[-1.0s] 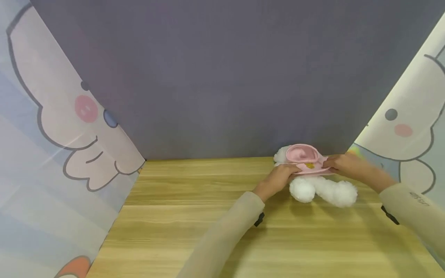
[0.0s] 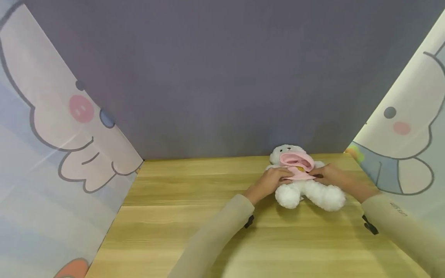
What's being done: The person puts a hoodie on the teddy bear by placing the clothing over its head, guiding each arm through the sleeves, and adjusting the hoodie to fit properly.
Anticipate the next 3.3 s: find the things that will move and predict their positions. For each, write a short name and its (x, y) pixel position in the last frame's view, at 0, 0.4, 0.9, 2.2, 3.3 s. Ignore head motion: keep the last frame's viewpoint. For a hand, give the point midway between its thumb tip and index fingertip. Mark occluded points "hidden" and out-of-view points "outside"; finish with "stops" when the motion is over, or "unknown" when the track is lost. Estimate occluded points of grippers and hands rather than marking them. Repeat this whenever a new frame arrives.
pink doll hoodie: (298, 165) (283, 171) (264, 176) (240, 185) (234, 136)
white teddy bear: (302, 184) (286, 188) (266, 194) (242, 205) (238, 196)
left hand: (296, 182) (279, 186) (259, 191) (233, 203) (219, 139)
right hand: (316, 181) (298, 186) (279, 192) (255, 204) (249, 135)

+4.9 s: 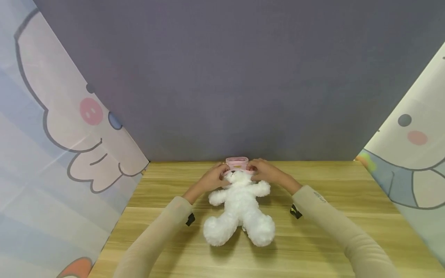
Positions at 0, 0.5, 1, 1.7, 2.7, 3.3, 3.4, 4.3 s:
white teddy bear: (240, 205) (244, 206) (243, 204) (240, 203) (243, 205) (248, 207) stops
left hand: (230, 180) (230, 187) (225, 180) (222, 172) (223, 181) (229, 175) (231, 175) (229, 183)
right hand: (250, 178) (255, 182) (259, 180) (249, 176) (253, 179) (261, 178) (257, 173) (249, 181)

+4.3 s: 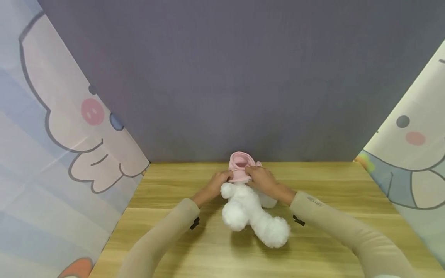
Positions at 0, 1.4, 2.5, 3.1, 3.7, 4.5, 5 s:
pink doll hoodie: (241, 168) (235, 167) (229, 167) (231, 162) (240, 166) stops
white teddy bear: (248, 205) (235, 205) (239, 204) (240, 197) (244, 198) stops
left hand: (230, 183) (231, 182) (236, 201) (234, 185) (238, 189) (235, 185) (236, 180)
right hand: (249, 182) (252, 177) (252, 182) (249, 172) (256, 182) (247, 176) (245, 177)

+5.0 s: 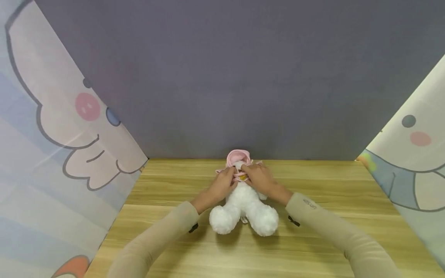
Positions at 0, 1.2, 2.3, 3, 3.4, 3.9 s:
pink doll hoodie: (238, 165) (232, 166) (230, 167) (231, 168) stops
left hand: (236, 179) (229, 195) (227, 196) (228, 197) (228, 197) (232, 195)

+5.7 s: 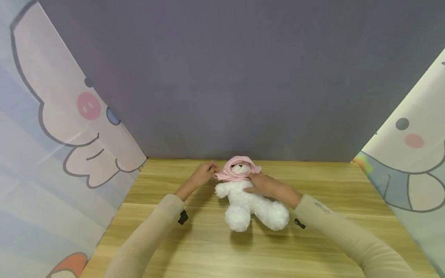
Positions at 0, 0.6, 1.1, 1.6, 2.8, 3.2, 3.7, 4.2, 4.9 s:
left hand: (217, 173) (223, 171) (225, 176) (223, 175) (232, 189) (235, 182) (242, 180) (244, 185) (243, 190)

